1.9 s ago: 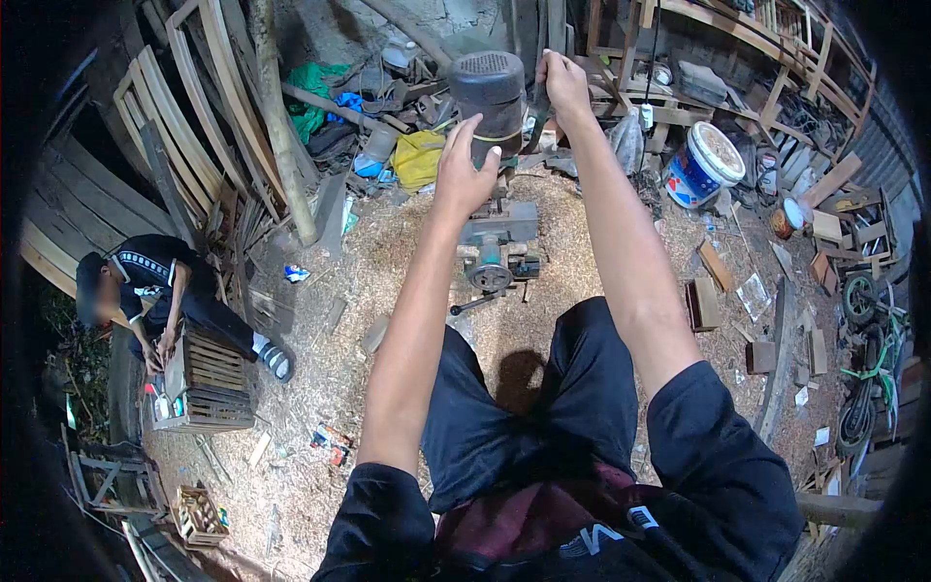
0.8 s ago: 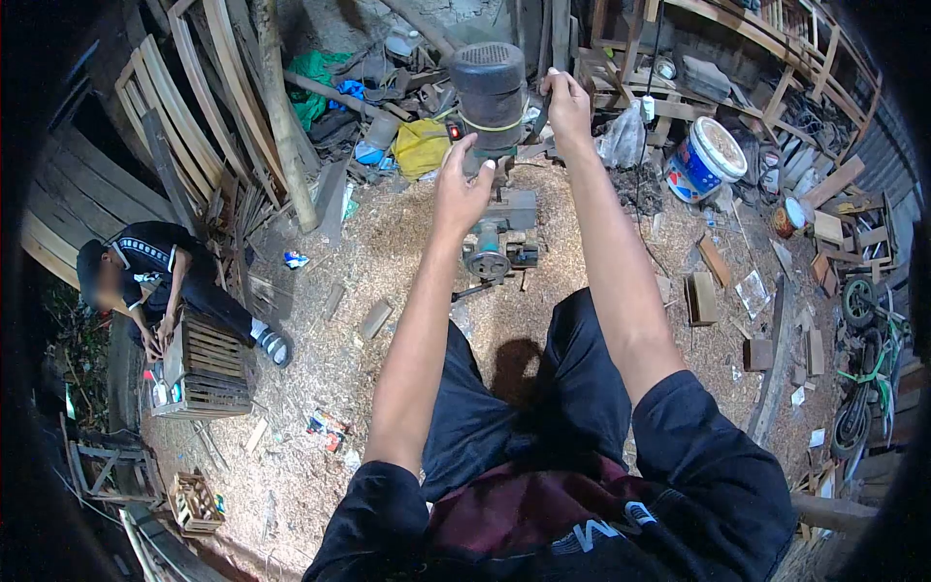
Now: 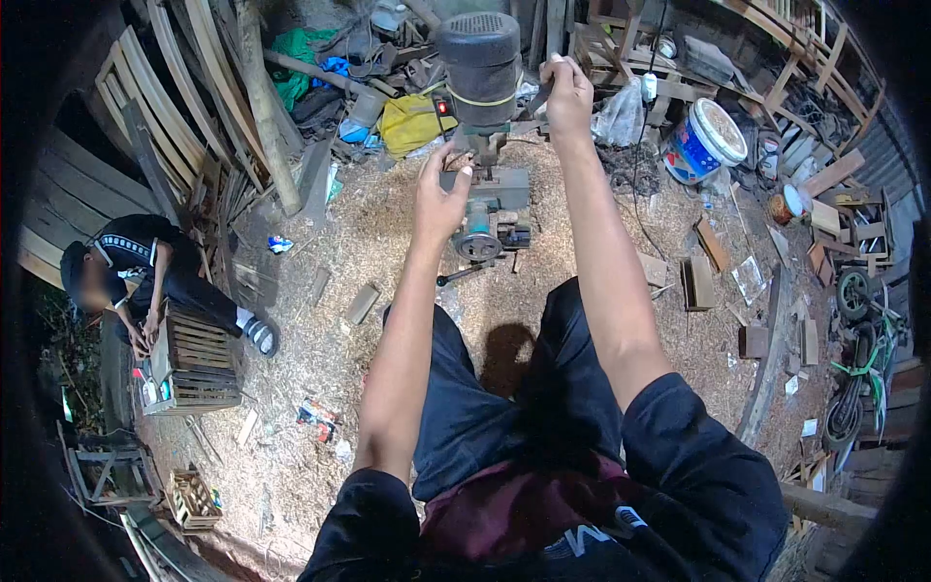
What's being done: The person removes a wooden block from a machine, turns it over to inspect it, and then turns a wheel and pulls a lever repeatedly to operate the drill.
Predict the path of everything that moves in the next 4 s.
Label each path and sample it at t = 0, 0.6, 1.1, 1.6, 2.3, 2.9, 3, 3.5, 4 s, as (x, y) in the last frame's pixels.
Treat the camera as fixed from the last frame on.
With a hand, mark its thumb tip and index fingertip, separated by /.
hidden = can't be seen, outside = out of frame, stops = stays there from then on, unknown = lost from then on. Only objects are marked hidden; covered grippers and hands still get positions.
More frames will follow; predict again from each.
long metal feed lever with black grip: (541, 99) (529, 53) hidden hidden hidden hidden hidden (528, 30) (527, 33)
left hand: (466, 170)/(451, 145) (445, 231)/(435, 213) (445, 284)/(439, 277) (445, 286)/(440, 287) (449, 285)/(442, 284) (439, 216)/(433, 206) (436, 175)/(427, 164) (481, 32)/(455, 12) (479, 35)/(454, 14)
right hand: (556, 57)/(545, 76) (511, 221)/(515, 214) (490, 251)/(496, 238) (486, 253)/(493, 242) (485, 250)/(492, 239) (507, 198)/(507, 194) (520, 161)/(518, 163) outside/(517, 16) outside

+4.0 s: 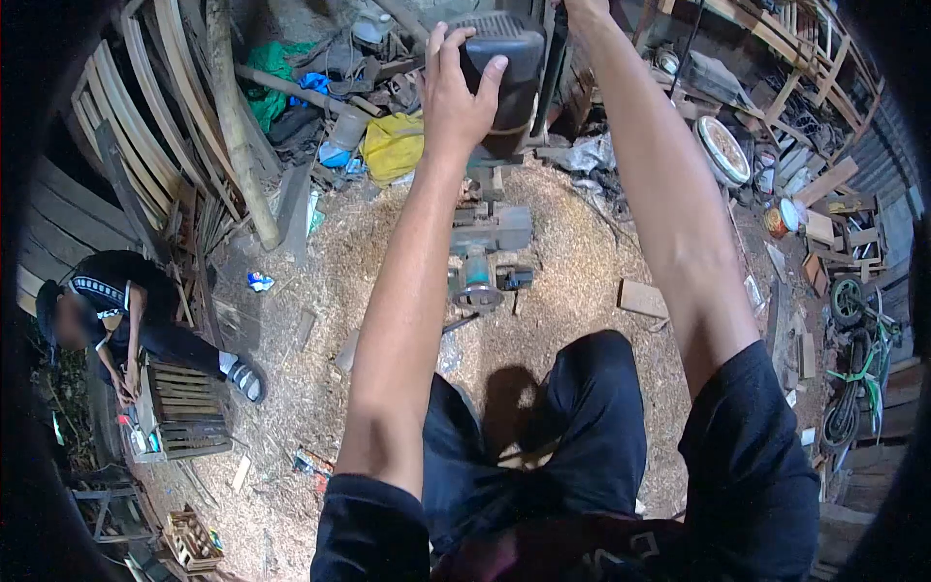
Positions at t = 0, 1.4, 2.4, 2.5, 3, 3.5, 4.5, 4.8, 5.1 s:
long metal feed lever with black grip: (556, 58) (581, 109) (586, 139) (585, 144) (587, 146) (585, 108) hidden hidden hidden
dark gray drill motor head: (499, 76) (492, 96) stops
left hand: (502, 60)/(466, 29) (502, 156)/(487, 131) (475, 186)/(472, 163) (478, 192)/(475, 169) (470, 205)/(466, 187) (453, 221)/(450, 201) (440, 338)/(432, 335) stops
right hand: outside (594, 35)/(579, 53) (603, 83)/(594, 116) (604, 87)/(596, 122) (606, 116)/(602, 148) (602, 117)/(615, 86) (493, 306)/(497, 289) (489, 309)/(495, 290) (490, 314)/(496, 292)

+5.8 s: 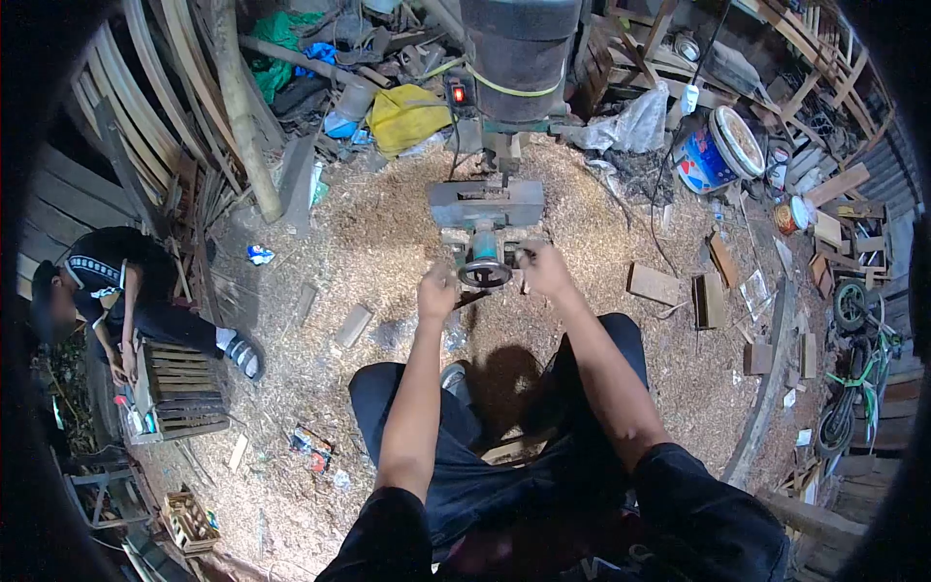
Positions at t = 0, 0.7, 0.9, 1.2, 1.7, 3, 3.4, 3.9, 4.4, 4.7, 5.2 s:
long metal feed lever with black grip: hidden (580, 30) (570, 30) (581, 20) outside (673, 102) (690, 123) (709, 123) (728, 81) (728, 81) hidden
dark gray drill motor head: (519, 52) (528, 39) (528, 40) (527, 40) (525, 37) (513, 82) stops
left hand: (455, 272)/(445, 263) (552, 32)/outside (551, 31)/outside (550, 30)/outside (555, 36)/outside (553, 122)/(543, 83) (537, 137)/(529, 100) (537, 134)/(531, 103) (515, 159)/(509, 126) (480, 199)/(474, 173) (439, 305)/(432, 296)
right hand: (519, 256)/(521, 245) (594, 30)/(575, 43) outside/(553, 20) outside outside (643, 28)/(623, 52) (646, 56)/(632, 82) (645, 69)/(637, 99) (619, 155)/(606, 141) (553, 236)/(555, 227) (501, 282)/(504, 267)

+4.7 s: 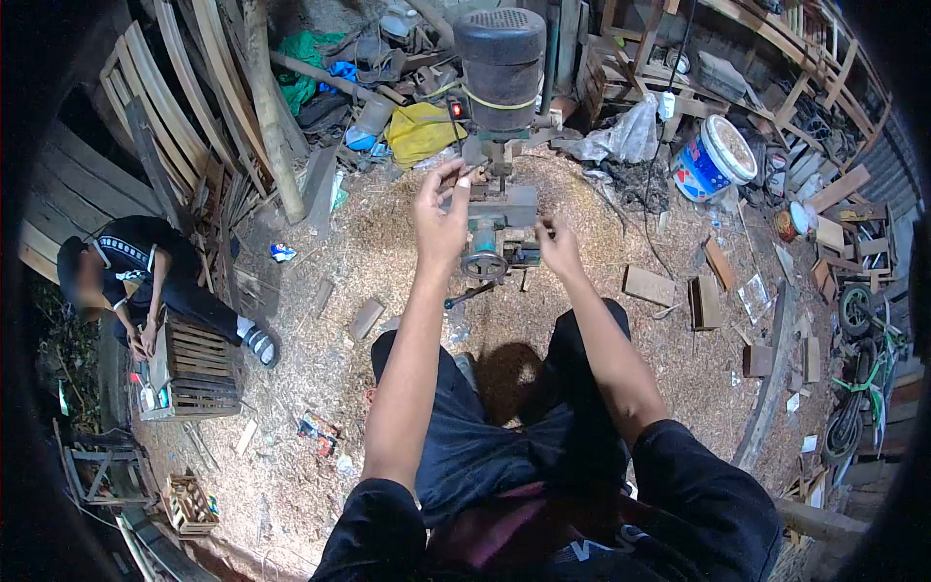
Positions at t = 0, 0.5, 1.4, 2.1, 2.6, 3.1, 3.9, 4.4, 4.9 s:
left hand: (464, 181)/(461, 163) (443, 291)/(437, 285) (454, 311)/(448, 297) (454, 311)/(454, 299) (454, 313)/(455, 304) (454, 310)/(456, 304) (454, 310)/(458, 302) (453, 239)/(449, 230) (525, 28)/(505, 21)
right hand: (537, 225)/(540, 218) (497, 270)/(500, 259) (491, 285)/(505, 252) (487, 282)/(505, 252) (485, 283)/(500, 255) (486, 282)/(500, 253) (488, 279)/(499, 256) (523, 225)/(520, 219) (567, 18)/(567, 23)

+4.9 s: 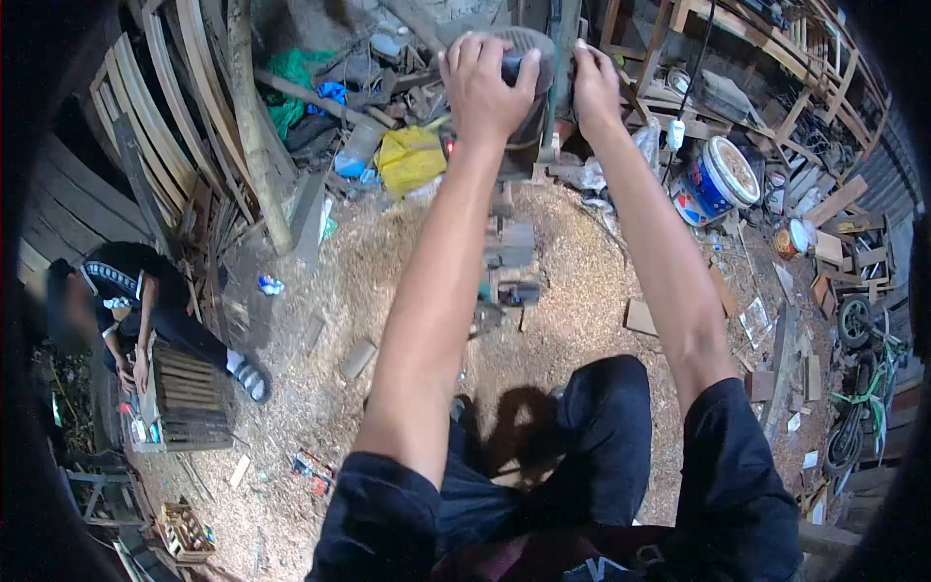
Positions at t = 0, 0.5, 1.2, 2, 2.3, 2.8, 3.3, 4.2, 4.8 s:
long metal feed lever with black grip: (560, 73) (560, 73) (569, 54) (589, 124) (590, 133) (590, 129) (587, 152) (577, 167) (551, 111)
dark gray drill motor head: (505, 90) (506, 90) (508, 88) (502, 94) (501, 115) stops
left hand: (533, 56)/(509, 46) (533, 56)/(511, 43) (530, 69)/(512, 45) (537, 144)/(510, 98) (510, 144)/(517, 132) (511, 176)/(517, 158) (493, 177)/(498, 159) (460, 202)/(464, 187) (427, 276)/(430, 265)
right hand: (579, 41)/(578, 47) (531, 0)/(563, 17) outside/(557, 7) (594, 45)/(576, 66) (599, 57)/(587, 85) (607, 89)/(596, 118) (607, 122)/(593, 146) (615, 139)/(603, 173) (522, 287)/(526, 282)

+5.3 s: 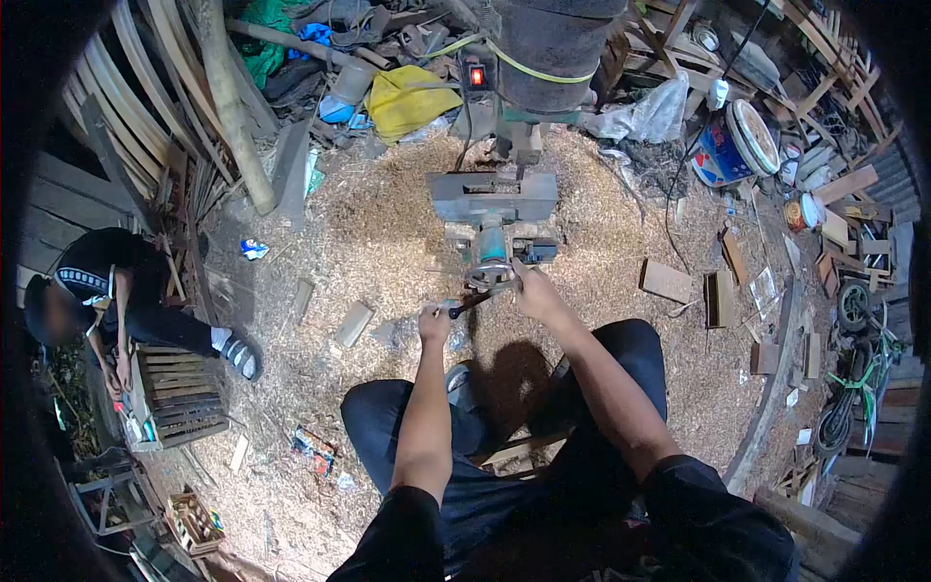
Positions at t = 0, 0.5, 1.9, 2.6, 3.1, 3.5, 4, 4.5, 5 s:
long metal feed lever with black grip: (612, 46) (612, 46) (612, 46) (612, 46) (612, 46) (612, 46) outside (674, 0) (704, 64)
round metal handwheel: (492, 275) (492, 272) (520, 275) stops
short black lever with ball knob: (470, 303) (470, 304) (515, 300) (526, 299) stops
dark gray drill motor head: (545, 49) (545, 49) (545, 49) (545, 49) (545, 49) (564, 4) outside (554, 16) (570, 12)
left hand: (445, 304)/(437, 308) (455, 308)/(449, 315) (518, 310)/(512, 309) (520, 310)/(518, 299) (566, 117)/(520, 53) outside outside (606, 28)/outside (648, 102)/(618, 24)
right hand: (516, 283)/(513, 258) (525, 294)/(515, 258) (548, 285)/(536, 267) (552, 281)/(541, 265) (643, 97)/(635, 93) outside/(627, 8) unknown

